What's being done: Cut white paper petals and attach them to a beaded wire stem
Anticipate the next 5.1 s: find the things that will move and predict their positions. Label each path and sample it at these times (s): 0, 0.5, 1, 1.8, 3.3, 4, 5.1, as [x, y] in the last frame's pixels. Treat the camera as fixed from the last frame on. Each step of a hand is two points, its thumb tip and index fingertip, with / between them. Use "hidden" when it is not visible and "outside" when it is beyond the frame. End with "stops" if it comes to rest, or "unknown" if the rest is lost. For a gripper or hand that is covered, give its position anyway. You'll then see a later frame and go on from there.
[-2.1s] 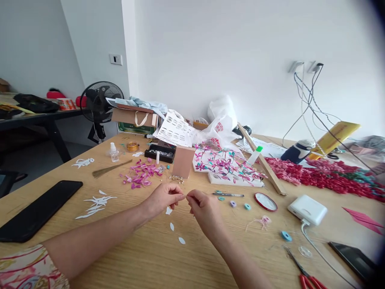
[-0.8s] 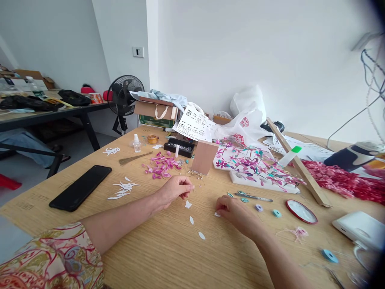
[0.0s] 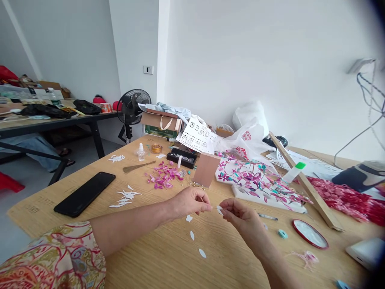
white paper petal piece: [220, 210] [225, 211] [220, 209] [209, 214] [211, 214] [213, 212] [211, 207]
left hand: [215, 209]/[209, 210] [218, 217]/[212, 217] [209, 206]/[206, 208] [216, 207]/[213, 212] [217, 203]/[212, 215] [213, 207]/[212, 215] [212, 204]/[208, 207]
right hand: [220, 209]/[221, 210] [225, 209]/[223, 211] [221, 208]/[218, 206] [211, 212]/[209, 217] [212, 211]/[215, 219] [213, 210]/[215, 213] [219, 208]/[219, 208]

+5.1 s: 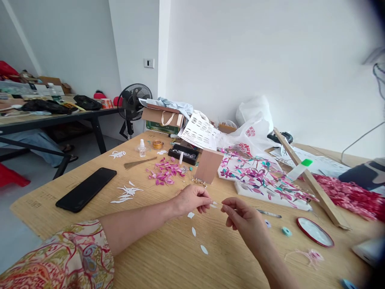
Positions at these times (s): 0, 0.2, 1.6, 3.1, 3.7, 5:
white paper petal piece: [214, 205] [212, 198] [208, 193] [215, 206] [213, 205] [215, 213]
thin wire stem: [217, 207] [211, 200] [205, 196] [215, 204] [213, 204] [216, 210]
left hand: [215, 201]/[211, 205] [213, 196]/[208, 200] [210, 191]/[205, 194] [218, 203]/[212, 207] [212, 203]/[209, 207] [221, 205]/[217, 212]
right hand: [222, 205]/[222, 205] [231, 199]/[233, 197] [206, 213]/[203, 221] [224, 207]/[220, 212] [237, 203]/[233, 202] [219, 212]/[220, 219]

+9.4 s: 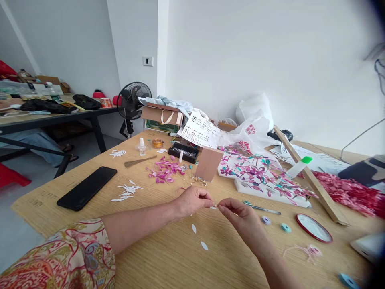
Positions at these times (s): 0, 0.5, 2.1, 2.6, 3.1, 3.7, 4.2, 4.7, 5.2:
white paper petal piece: [214, 207] [214, 207] [212, 207] [220, 210] [236, 220] [239, 222] [237, 226] [234, 226] [228, 227]
thin wire stem: [215, 206] hidden [214, 205] [223, 210] [239, 219] [240, 222] [240, 224] [236, 225] [232, 225]
left hand: [216, 205]/[215, 208] [217, 205]/[215, 208] [216, 205]/[213, 207] [223, 208]/[220, 209] [240, 218]/[237, 219] [244, 221]/[240, 223] [243, 220]/[237, 224] [242, 221]/[235, 223] [235, 224]/[230, 225]

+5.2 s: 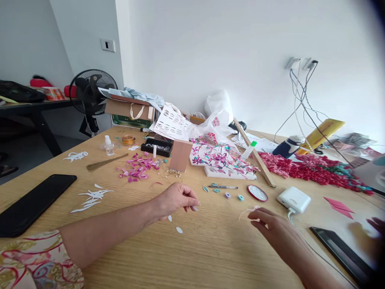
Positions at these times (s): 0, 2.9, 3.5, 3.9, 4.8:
white paper petal piece: [196, 208] [188, 204] [187, 205] stops
thin wire stem: [199, 206] [192, 201] [191, 201] stops
pink thread spool: [256, 209] hidden hidden [248, 208] [248, 208]
left hand: [201, 204]/[198, 206] [194, 199]/[191, 202] [193, 200]/[191, 203] [193, 201]/[191, 203] [191, 203]/[193, 207]
right hand: [250, 219]/[245, 220] [203, 210]/[204, 220] [194, 197]/[194, 205] [194, 199]/[196, 209] [195, 200]/[196, 209]

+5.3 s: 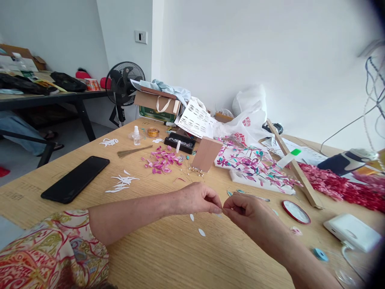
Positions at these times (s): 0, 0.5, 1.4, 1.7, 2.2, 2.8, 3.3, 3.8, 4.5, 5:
white paper petal piece: [219, 213] [220, 212] [218, 203] [222, 212] [218, 197] [222, 203] [218, 201] hidden hidden hidden
thin wire stem: [223, 210] [223, 209] [220, 202] [225, 209] [220, 196] [225, 201] [220, 200] [222, 206] stops
left hand: [220, 213]/[223, 214] [225, 210]/[225, 210] [218, 202]/[219, 205] [226, 211]/[226, 211] [219, 197]/[219, 200] [225, 201]/[226, 203] [219, 199]/[220, 202] [219, 208]/[222, 210] stops
right hand: [228, 208]/[228, 217] [224, 202]/[227, 212] [228, 206]/[224, 214] [229, 200]/[227, 209] [226, 211]/[221, 216] [226, 201]/[226, 207] [227, 208]/[223, 212] stops

